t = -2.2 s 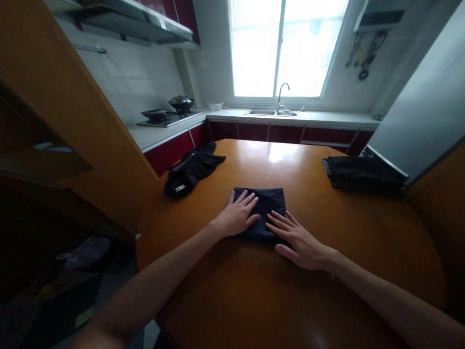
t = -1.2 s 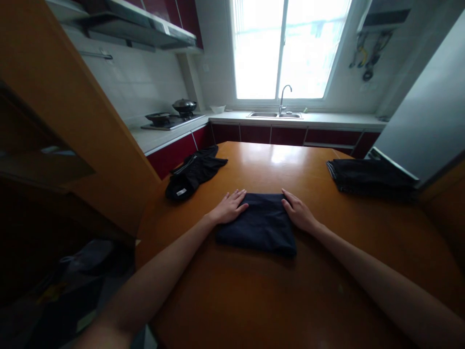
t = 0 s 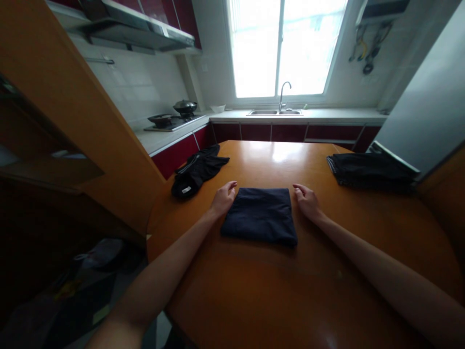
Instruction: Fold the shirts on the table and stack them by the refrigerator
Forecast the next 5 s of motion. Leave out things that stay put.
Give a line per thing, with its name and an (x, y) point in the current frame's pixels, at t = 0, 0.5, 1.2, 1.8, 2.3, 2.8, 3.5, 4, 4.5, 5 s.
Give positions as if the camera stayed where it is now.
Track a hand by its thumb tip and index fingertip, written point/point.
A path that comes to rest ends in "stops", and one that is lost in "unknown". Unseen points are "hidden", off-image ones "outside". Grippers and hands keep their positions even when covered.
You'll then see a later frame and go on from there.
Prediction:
left hand: (234, 189)/(238, 182) (230, 188)/(236, 184) (257, 217)/(257, 199) (246, 204)/(241, 193) (259, 209)/(262, 196) (256, 215)/(248, 198) (255, 203)/(258, 193) (240, 193)/(237, 184) (265, 231)/(276, 214) (284, 215)/(295, 203)
right hand: (296, 189)/(292, 184) (296, 190)/(291, 185) (277, 204)/(270, 196) (287, 193)/(285, 186) (289, 192)/(286, 186) (289, 193)/(286, 186) (288, 192)/(282, 187) (288, 192)/(279, 188) (293, 191)/(292, 188) (289, 193)/(291, 197)

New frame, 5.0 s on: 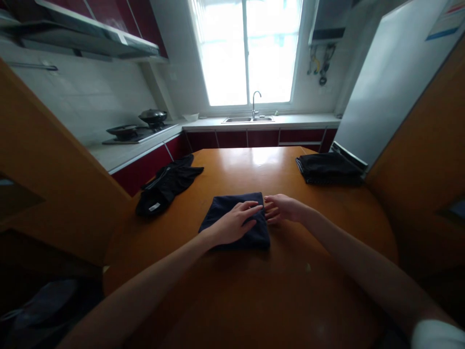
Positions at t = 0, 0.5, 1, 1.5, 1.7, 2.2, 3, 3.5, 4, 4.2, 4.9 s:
folded navy shirt: (235, 219) (235, 217) (227, 224) (219, 216) (230, 194) (248, 191) (333, 152) (329, 162) (329, 163) (331, 161) (331, 160)
left hand: (256, 221)/(266, 207) (256, 210)/(259, 205) (246, 207)/(241, 197) (230, 194)/(227, 196) (237, 173)/(235, 172) (228, 171)/(231, 176) (310, 144)/(313, 146) (310, 150)/(311, 153) (311, 151)/(307, 151) (313, 157)/(306, 150) (313, 158)/(308, 151)
right hand: (262, 198)/(264, 202) (259, 201)/(260, 205) (250, 204)/(247, 203) (250, 200)/(246, 202) (245, 203)/(241, 206) (269, 184)/(267, 182) (345, 144)/(343, 145) (338, 155)/(336, 155) (338, 148)/(339, 150) (342, 156)/(342, 158) (343, 154)/(347, 151)

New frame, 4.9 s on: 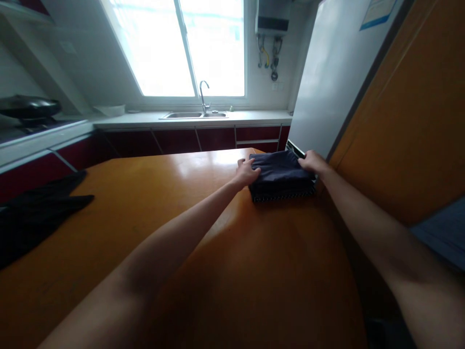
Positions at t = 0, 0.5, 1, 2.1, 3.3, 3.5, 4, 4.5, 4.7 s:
black polo shirt with striped sleeves: (35, 215) (35, 215) (35, 215) (35, 215) (35, 215) (35, 215) (35, 215) (35, 215) (24, 240)
left hand: (261, 169)/(256, 159) (286, 194)/(283, 177) (218, 238)/(229, 233) (162, 267)/(173, 244) (163, 267)/(173, 245) (163, 266)/(173, 245) (162, 266)/(173, 246) (63, 247)/(66, 236) (57, 250)/(57, 242)
right hand: (293, 161)/(298, 157) (283, 155)/(289, 152) (292, 166)/(295, 165) (177, 252)/(181, 234) (186, 243)/(192, 227) stops

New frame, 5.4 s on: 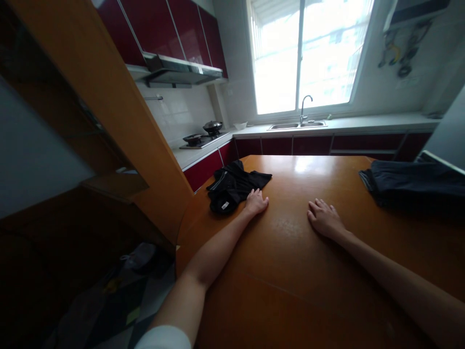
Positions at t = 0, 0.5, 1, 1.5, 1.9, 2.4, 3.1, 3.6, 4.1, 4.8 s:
black polo shirt with striped sleeves: (235, 185) (248, 191) (244, 191) (248, 192) (254, 193) (275, 200) (278, 203) (278, 201) (277, 202) (274, 207)
left hand: (268, 198)/(261, 191) (289, 211)/(282, 202) (279, 194)/(276, 192) (251, 190)/(247, 185) (259, 195)/(256, 189) (286, 211)/(285, 200) (269, 195)/(261, 191) (246, 194)/(242, 196) (257, 191)/(255, 183) (242, 206)/(238, 198)
right hand: (309, 211)/(309, 204) (309, 211)/(309, 203) (309, 211)/(309, 204) (309, 210)/(309, 203) (308, 208)/(309, 201) (306, 204)/(302, 196) (307, 210)/(306, 201) (318, 204)/(317, 196) (316, 203)/(317, 194) (321, 206)/(324, 197)

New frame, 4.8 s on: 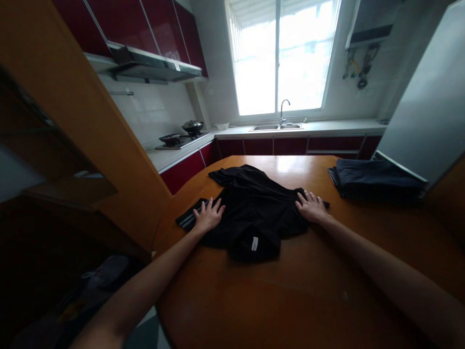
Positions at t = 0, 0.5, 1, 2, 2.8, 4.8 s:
black polo shirt with striped sleeves: (254, 206) (254, 219) (255, 222) (269, 233) (267, 237) (273, 219)
left hand: (223, 206)/(220, 199) (218, 224)/(210, 213) (217, 199)/(215, 191) (261, 217)/(272, 210) (239, 174)/(237, 172) (243, 158)/(239, 158)
right hand: (297, 202)/(299, 194) (312, 220)/(313, 208) (314, 207)/(316, 204) (335, 212)/(343, 214) (276, 174)/(275, 170) unknown

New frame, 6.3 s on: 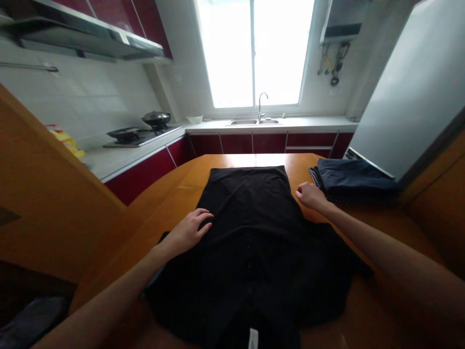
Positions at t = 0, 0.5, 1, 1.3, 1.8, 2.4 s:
left hand: (212, 224)/(215, 219) (218, 227)/(223, 217) (213, 223)/(212, 211) (212, 222)/(211, 210) (213, 228)/(215, 212) (202, 338)/(203, 348)
right hand: (297, 194)/(298, 198) (295, 186)/(297, 184) (304, 205)/(309, 213) (320, 232)/(334, 233) (330, 232)/(334, 230) (340, 324)/(347, 337)

